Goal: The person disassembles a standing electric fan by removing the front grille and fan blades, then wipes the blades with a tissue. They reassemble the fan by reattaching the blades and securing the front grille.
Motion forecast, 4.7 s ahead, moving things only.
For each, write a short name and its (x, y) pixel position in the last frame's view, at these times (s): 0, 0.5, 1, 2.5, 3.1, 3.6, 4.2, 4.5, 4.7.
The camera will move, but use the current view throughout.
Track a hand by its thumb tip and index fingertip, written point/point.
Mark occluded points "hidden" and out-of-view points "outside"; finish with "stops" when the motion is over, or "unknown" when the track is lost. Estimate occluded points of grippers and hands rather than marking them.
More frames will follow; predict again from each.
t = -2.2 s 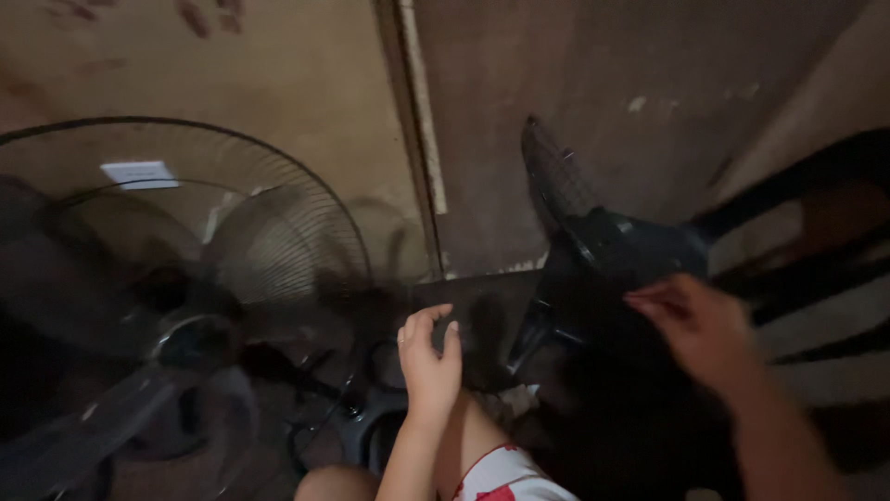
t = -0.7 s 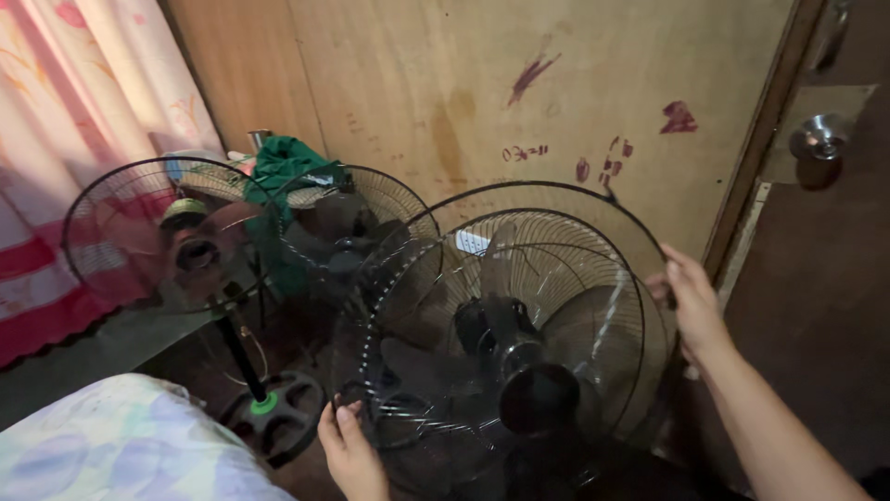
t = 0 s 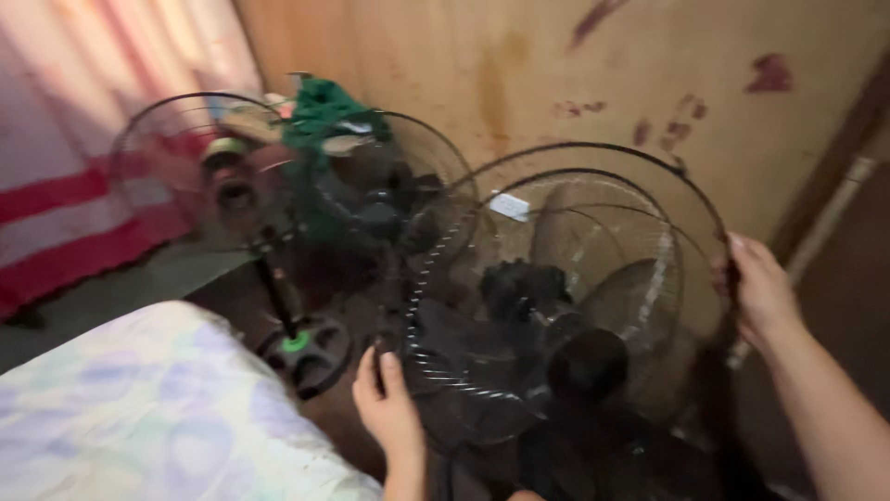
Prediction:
black wire front fan grille: (563, 323) (573, 329) (611, 355) (632, 389) (593, 346) (578, 322) (564, 332) (562, 338) (559, 342)
left hand: (386, 357)/(372, 350) (366, 346)/(386, 352) (457, 326)/(459, 343) (409, 374)/(433, 379) (520, 175)/(504, 198) (520, 156)/(506, 163) (521, 165)/(505, 178) (525, 167)/(507, 180) (508, 175)/(497, 179)
right hand: (737, 243)/(721, 239) (769, 259)/(748, 261) (553, 363)/(558, 294) (835, 257)/(818, 288) (784, 246)/(776, 241) (722, 221)/(706, 247) (731, 249)/(715, 264) (739, 257)/(725, 278) (741, 259)/(725, 277)

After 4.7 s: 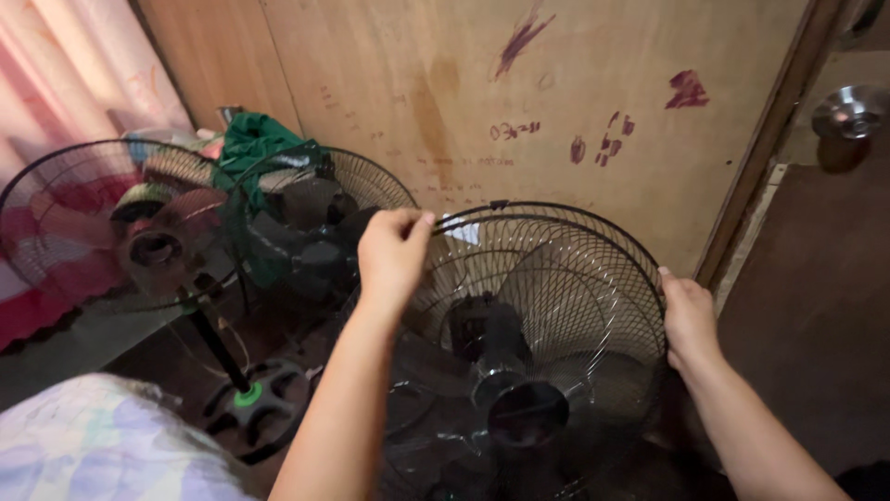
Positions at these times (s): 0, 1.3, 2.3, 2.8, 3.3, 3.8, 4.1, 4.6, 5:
black wire front fan grille: (509, 376) (506, 368) (500, 376) (510, 362) (491, 372) (490, 373) (486, 371) (476, 372) (471, 377)
left hand: (426, 219)/(417, 223) (324, 393)/(323, 393) (325, 389)/(321, 394) (326, 394)/(325, 394) (311, 408)/(315, 415) (307, 408)/(316, 411) (302, 412)/(311, 416) (289, 413)/(296, 416) (298, 395)/(305, 394)
right hand: (667, 271)/(655, 289) (658, 270)/(647, 287) (652, 284)/(649, 299) (657, 289)/(653, 308) (664, 305)/(668, 299) (665, 321)/(668, 301) (668, 319)/(669, 297) (674, 321)/(658, 307) (687, 323)/(647, 328)

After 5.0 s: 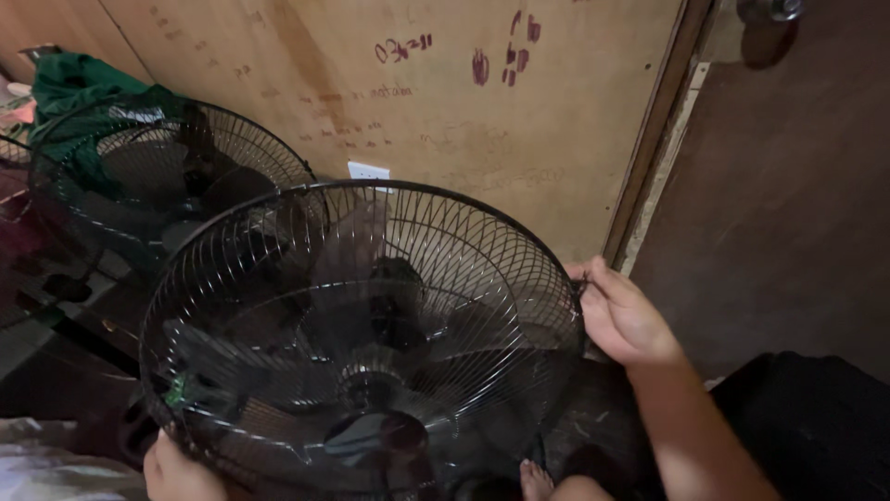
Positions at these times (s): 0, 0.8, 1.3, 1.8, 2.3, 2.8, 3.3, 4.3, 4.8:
black wire front fan grille: (364, 369) (363, 364) (372, 359) (425, 315) (380, 327) (370, 326) (361, 308) (359, 331) (362, 330)
large black standing fan: (378, 341) (380, 334) (390, 332) (374, 314) (345, 332) (338, 334) (334, 320) (326, 330) (327, 325)
left hand: (163, 428)/(179, 420) (189, 391)/(209, 386) (195, 393)/(209, 385) (224, 406)/(226, 406) (230, 408)/(224, 408) (231, 407)/(224, 410) (228, 407)/(218, 410) (253, 379)/(172, 373) (227, 388)/(150, 365)
right hand: (596, 265)/(555, 277) (595, 286)/(518, 286) (593, 276)/(546, 282) (333, 344)/(324, 304) (184, 416)/(193, 347) (168, 407)/(184, 347) (187, 395)/(208, 341) (225, 272)/(243, 196) unknown

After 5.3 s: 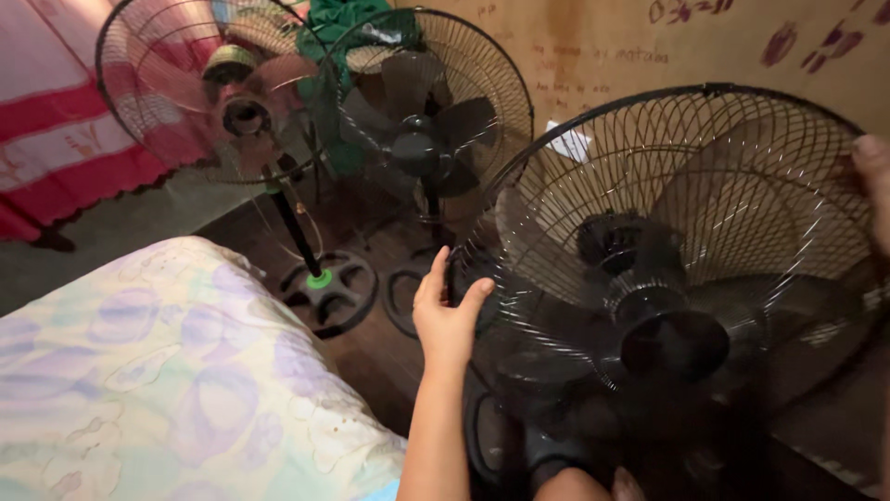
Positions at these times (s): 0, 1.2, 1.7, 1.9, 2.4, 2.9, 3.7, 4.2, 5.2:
black wire front fan grille: (667, 285) (681, 314) (711, 317) (689, 301) (679, 285) (690, 295) (678, 288) (666, 275) (675, 285)
large black standing fan: (633, 271) (637, 299) (650, 300) (631, 293) (623, 277) (635, 290) (620, 287) (611, 276) (622, 278)
left hand: (488, 286)/(445, 253) (441, 284)/(452, 302) (444, 312)/(455, 320) (449, 306)/(453, 325) (455, 292)/(459, 296) (470, 308)/(461, 289) (454, 307)/(452, 314) (459, 316)/(459, 315) (483, 310)/(483, 318)
right hand: (852, 159)/(842, 173) (803, 290)/(880, 271) (584, 407)/(645, 323) (559, 384)/(626, 289) (564, 350)/(611, 269) (736, 352)/(813, 317) (622, 351)/(664, 302) (472, 306)/(477, 288) (481, 308)/(491, 281)

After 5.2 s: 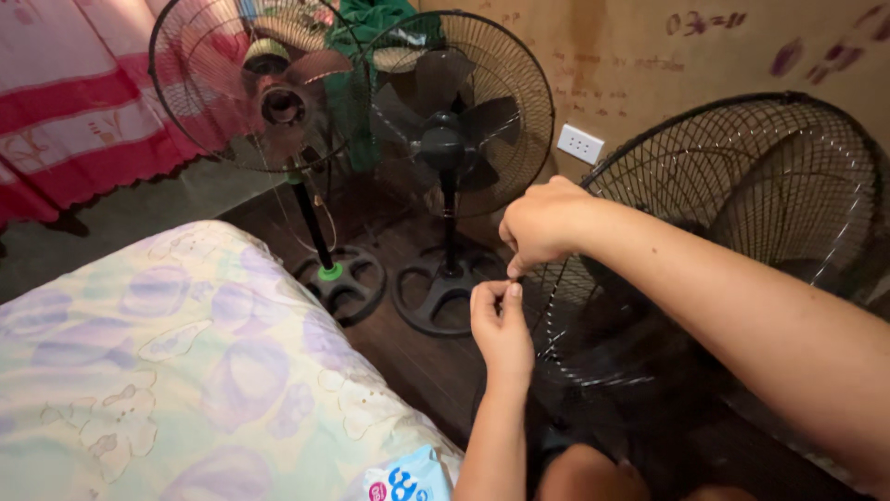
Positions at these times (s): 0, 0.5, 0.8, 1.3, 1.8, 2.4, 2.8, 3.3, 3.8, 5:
black wire front fan grille: (709, 264) (728, 272) (723, 271) (729, 269) (728, 256) (736, 267) (724, 262) (719, 271) (722, 273) (697, 274)
large black standing fan: (656, 257) (673, 261) (671, 260) (677, 256) (671, 247) (683, 259) (681, 257) (673, 262) (673, 259) (649, 262)
left hand: (515, 286)/(515, 295) (517, 288)/(517, 295) (518, 288)/(519, 293) (509, 287)/(512, 291) (520, 282)/(522, 289) (521, 291)/(528, 292) (497, 274)/(513, 257) (517, 254)/(550, 245) (519, 276)/(547, 253) (481, 289)/(478, 276)
right hand: (517, 282)/(526, 257) (519, 284)/(537, 260) (523, 273)/(544, 252) (540, 276)/(513, 253) (564, 271)/(532, 259) (576, 238)/(579, 207) (549, 234)/(568, 200) (756, 103)/(793, 105) (739, 103)/(776, 103) (687, 107)/(727, 92)

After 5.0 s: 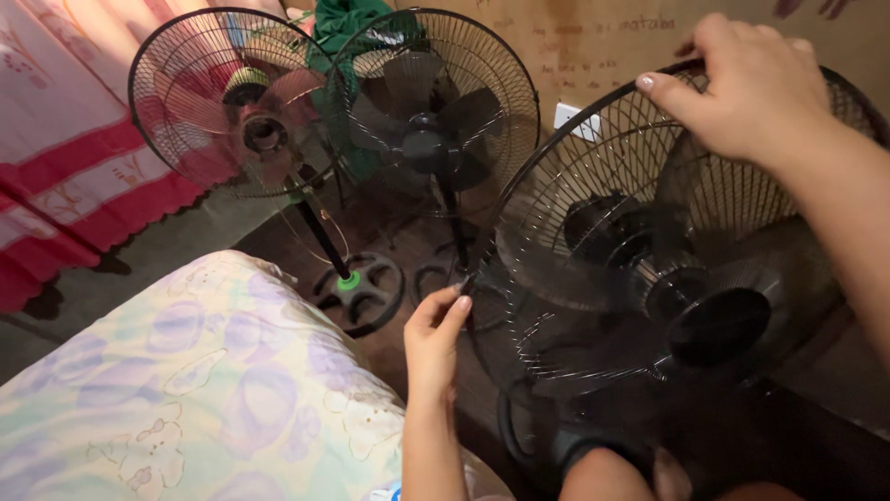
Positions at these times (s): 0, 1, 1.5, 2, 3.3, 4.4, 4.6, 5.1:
left hand: (466, 299)/(463, 285) (481, 305)/(475, 308) (478, 300)/(465, 277) (454, 295)/(462, 313) (493, 304)/(487, 292) (486, 312)/(499, 322) (500, 311)/(517, 328) (503, 299)/(508, 329)
right hand: (652, 84)/(698, 60) (598, 164)/(617, 88) (591, 147)/(615, 84) (573, 154)/(600, 93) (640, 289)/(703, 206) (665, 332)/(767, 310) (676, 320)/(756, 296) (672, 321)/(746, 296)

